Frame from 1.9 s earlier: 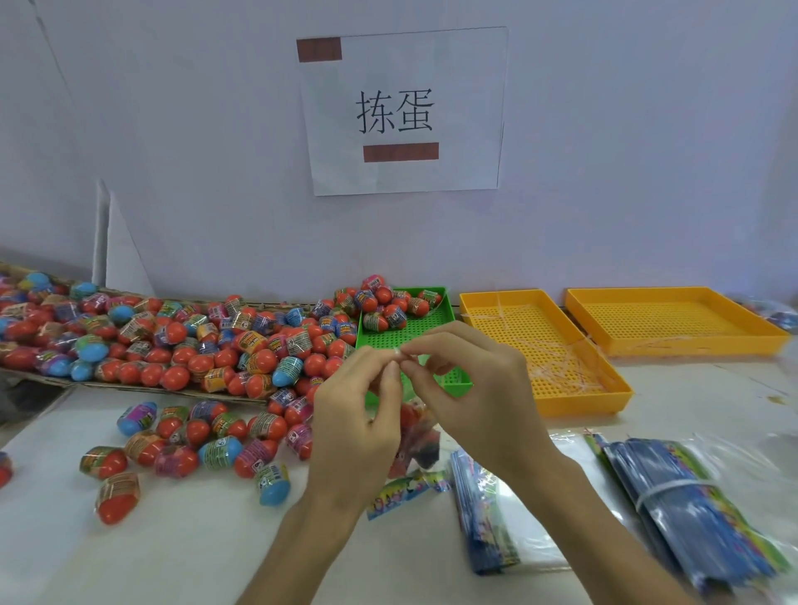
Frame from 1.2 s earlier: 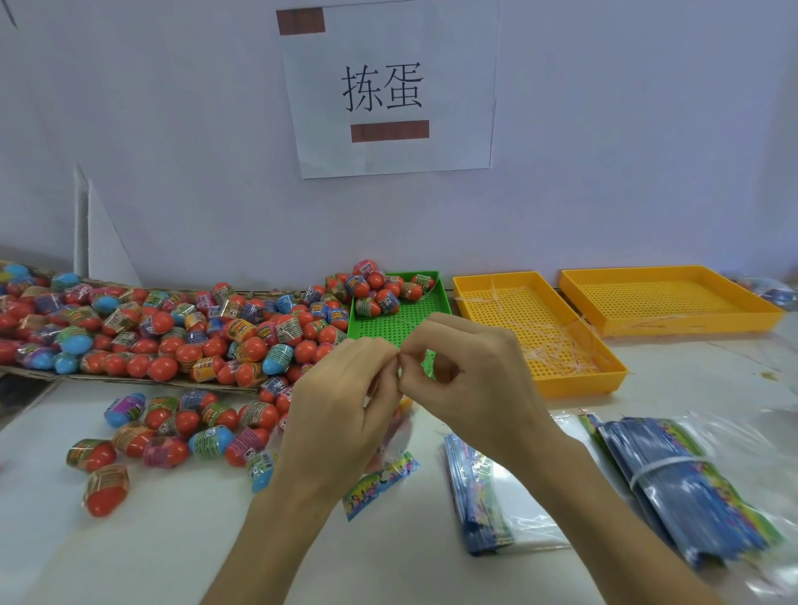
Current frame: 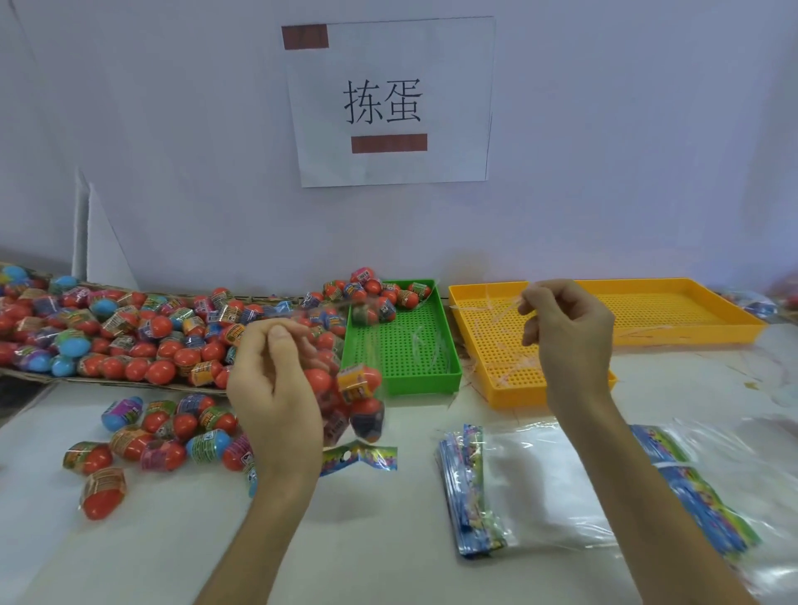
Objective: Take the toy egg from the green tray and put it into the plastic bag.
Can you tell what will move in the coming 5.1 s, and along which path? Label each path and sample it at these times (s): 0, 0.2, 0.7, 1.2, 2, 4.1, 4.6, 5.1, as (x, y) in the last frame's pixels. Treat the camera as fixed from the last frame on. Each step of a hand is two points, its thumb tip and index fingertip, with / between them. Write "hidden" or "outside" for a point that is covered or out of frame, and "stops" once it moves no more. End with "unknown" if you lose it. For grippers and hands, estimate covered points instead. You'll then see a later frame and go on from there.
clear plastic bag of toy eggs with colorful header: (342, 393) (343, 392) (346, 395) (363, 408) (403, 374) (392, 406) (392, 398) (392, 398)
thin clear peel-off strip: (496, 303) (467, 336) hidden hidden hidden hidden hidden hidden
left hand: (274, 327)/(308, 335) (271, 330)/(305, 336) (273, 325)/(308, 333) (312, 330)/(344, 335) (366, 339)/(371, 344) unknown
right hand: (529, 293)/(522, 300) (463, 300)/(467, 312) (566, 254)/(542, 259) (378, 376)/(386, 366) (433, 327)/(430, 328) (434, 341)/(431, 349) (436, 356)/(444, 380) (452, 360)/(437, 382)

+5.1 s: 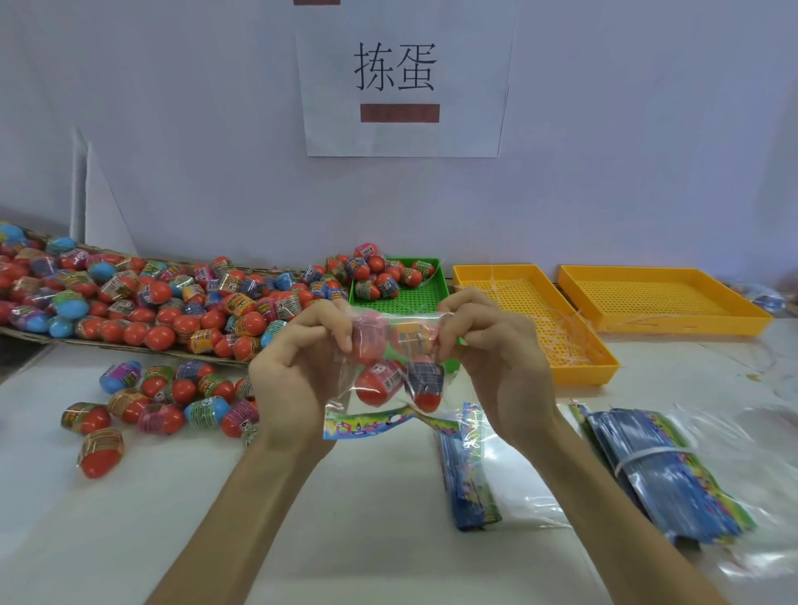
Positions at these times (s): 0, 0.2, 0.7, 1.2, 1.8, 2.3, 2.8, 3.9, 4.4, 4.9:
clear plastic bag of toy eggs with colorful header: (394, 371) (397, 349) (419, 343) (432, 344) (415, 328) (415, 329) (415, 341) (426, 356) (437, 357) (501, 245)
left hand: (327, 326)/(344, 348) (383, 308)/(378, 330) (404, 327)/(387, 308) (431, 333)/(439, 345) (415, 336)/(406, 358) (416, 338)/(433, 333) (415, 328)/(419, 314) (432, 359)/(411, 332) (417, 346)/(433, 329) unknown
right hand: (456, 335)/(440, 356) (423, 316)/(437, 335) (449, 302)/(412, 298) (435, 329)/(419, 314) (424, 312)/(389, 299) (412, 324)/(392, 309) (429, 315)/(423, 285) (423, 344)/(426, 317) (461, 313)/(438, 322) (546, 249)/(533, 243)

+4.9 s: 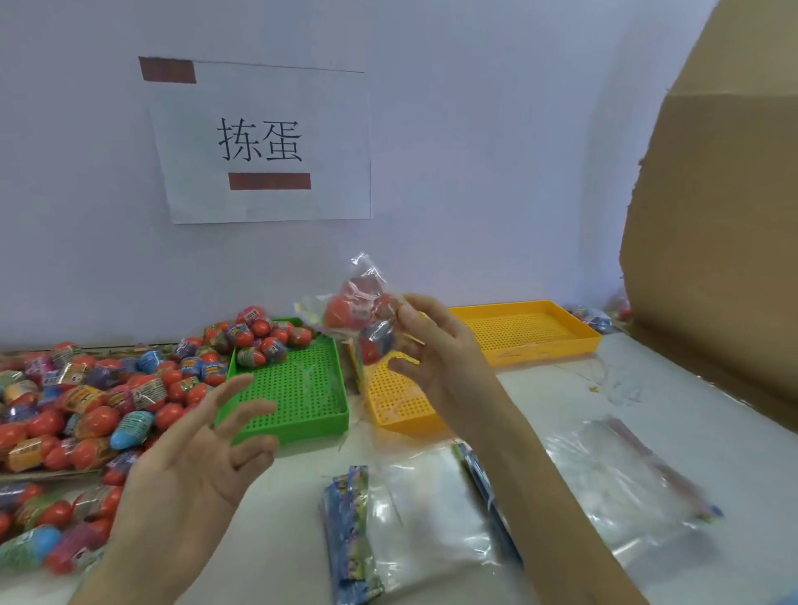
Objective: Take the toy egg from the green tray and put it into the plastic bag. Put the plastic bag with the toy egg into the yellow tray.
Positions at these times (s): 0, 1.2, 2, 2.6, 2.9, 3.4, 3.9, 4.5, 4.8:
clear plastic bag with colorful header: (424, 518) (424, 514) (267, 421) (278, 409) (284, 411) (281, 413) (288, 408) (312, 442) (321, 483)
right hand: (395, 314)/(388, 306) (447, 458)/(434, 434) (290, 459)/(255, 467) (317, 385)/(328, 345) (336, 377)/(331, 371) (332, 400)/(330, 397) (327, 421)/(352, 421) (319, 435)/(323, 432) (328, 426)/(320, 419)

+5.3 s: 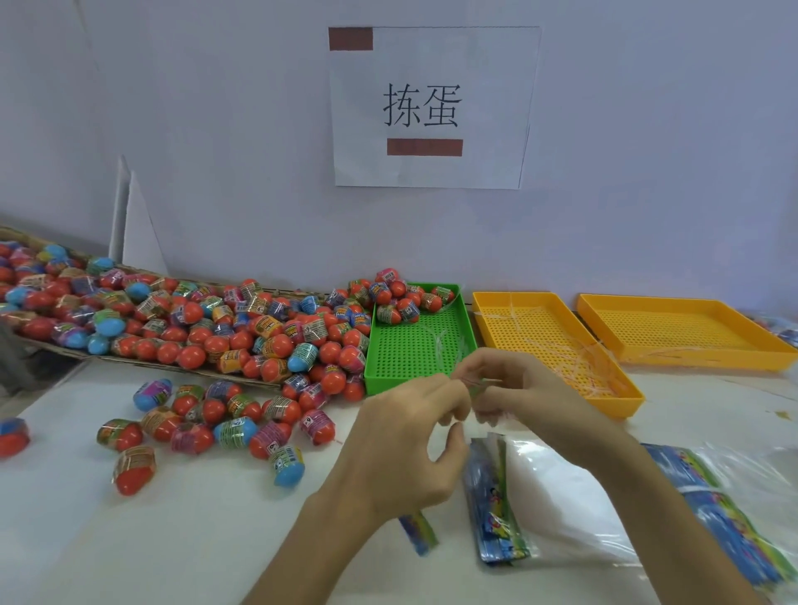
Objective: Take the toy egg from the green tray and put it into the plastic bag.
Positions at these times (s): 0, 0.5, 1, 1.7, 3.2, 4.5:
clear plastic bag with colorful header: (436, 455) (436, 404) (418, 387) (393, 381) (394, 374) (397, 367)
red toy egg with green-brown wrapper: hidden hidden (404, 306) (410, 301) (403, 337) (397, 387)
red toy egg with dark wrapper: hidden hidden hidden hidden (399, 309) (392, 344)
left hand: (460, 423)/(462, 419) (457, 404)/(464, 397) (438, 391)/(440, 358) (408, 377)/(403, 341) (439, 384)/(441, 332) (434, 379)/(440, 331)
right hand: (470, 403)/(451, 386) (471, 326)/(461, 322) (390, 320)/(396, 301) (404, 301)/(413, 300) (388, 293)/(387, 287) (402, 339)/(391, 321)

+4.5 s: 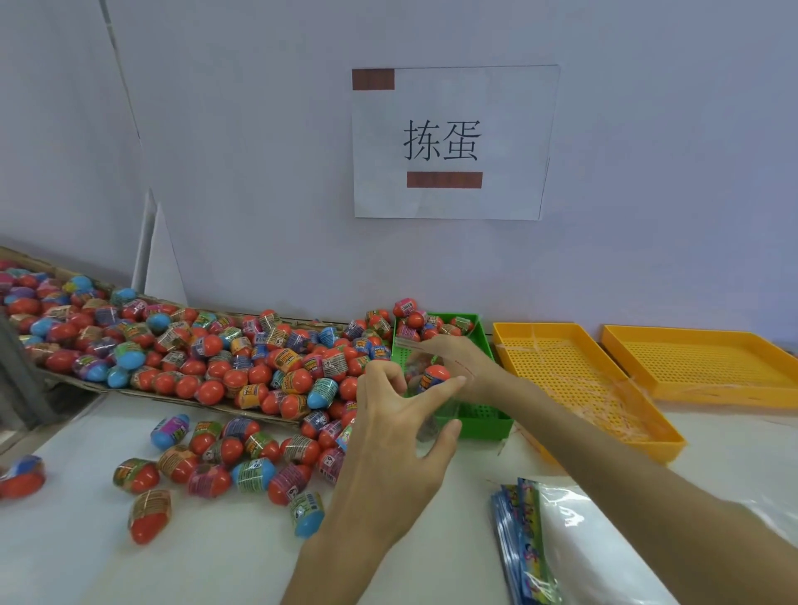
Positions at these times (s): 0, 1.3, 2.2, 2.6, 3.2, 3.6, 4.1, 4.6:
clear plastic bag with colorful header: (424, 409) (403, 408) (444, 428) (423, 441) (432, 442) (439, 415) (434, 410) (409, 390)
red toy egg with green-brown wrapper: (424, 430) hidden (451, 445) (426, 458) (434, 462) (448, 441) (444, 432) (444, 433)
red toy egg with dark wrapper: (419, 384) hidden (470, 421) (442, 431) (424, 415) (426, 394) (406, 408) (406, 405)
red toy egg with blue wrapper: (435, 377) (417, 383) (452, 399) (430, 396) (453, 439) (460, 409) (444, 408) (439, 382)
left hand: (464, 423)/(468, 371) (460, 421)/(459, 392) (427, 390)/(436, 400) (398, 376)/(409, 381) (408, 377)/(414, 382) (432, 397)/(433, 375) (419, 412)/(425, 403) (406, 382)/(421, 382)
right hand: (423, 374)/(412, 354) (436, 364)/(419, 370) (461, 363)/(448, 369) (419, 401)/(424, 371) (421, 414)/(426, 395) (443, 362)/(446, 317) (428, 375)/(431, 377) (422, 404)/(418, 399)

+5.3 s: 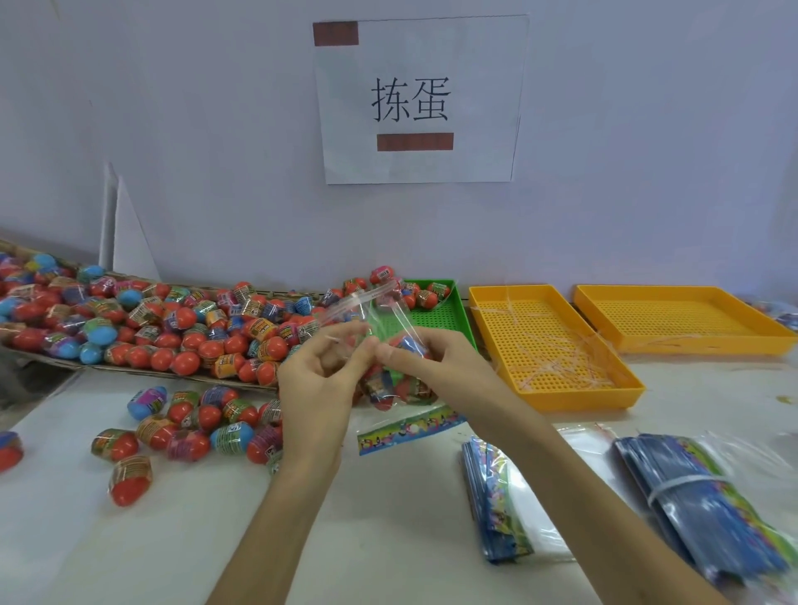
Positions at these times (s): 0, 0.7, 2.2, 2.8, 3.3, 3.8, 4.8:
clear plastic bag with colorful header: (387, 368) (396, 356) (383, 350) (392, 354) (392, 351) (393, 380) (402, 375)
red toy egg with green-brown wrapper: (414, 389) (426, 385) (394, 373) (399, 380) (407, 377) (405, 416) (417, 410)
red toy egg with blue wrapper: (407, 348) (417, 361) (395, 345) (402, 352) (401, 350) (404, 379) (416, 377)
red toy egg with gold-brown wrapper: (426, 298) (426, 298) (430, 264) (373, 287) (367, 326) (365, 359) (383, 363)
left hand: (377, 337)/(373, 325) (383, 357)/(385, 335) (382, 340)/(385, 323) (393, 341)/(385, 314) (387, 335)/(390, 316) (399, 336)/(395, 344) (382, 337)/(388, 328)
right hand: (371, 345)/(371, 356) (393, 330)/(387, 326) (427, 260)/(428, 253) (379, 289)/(374, 267) (387, 291)/(396, 223) (384, 390)/(407, 369) (418, 331)/(421, 338)

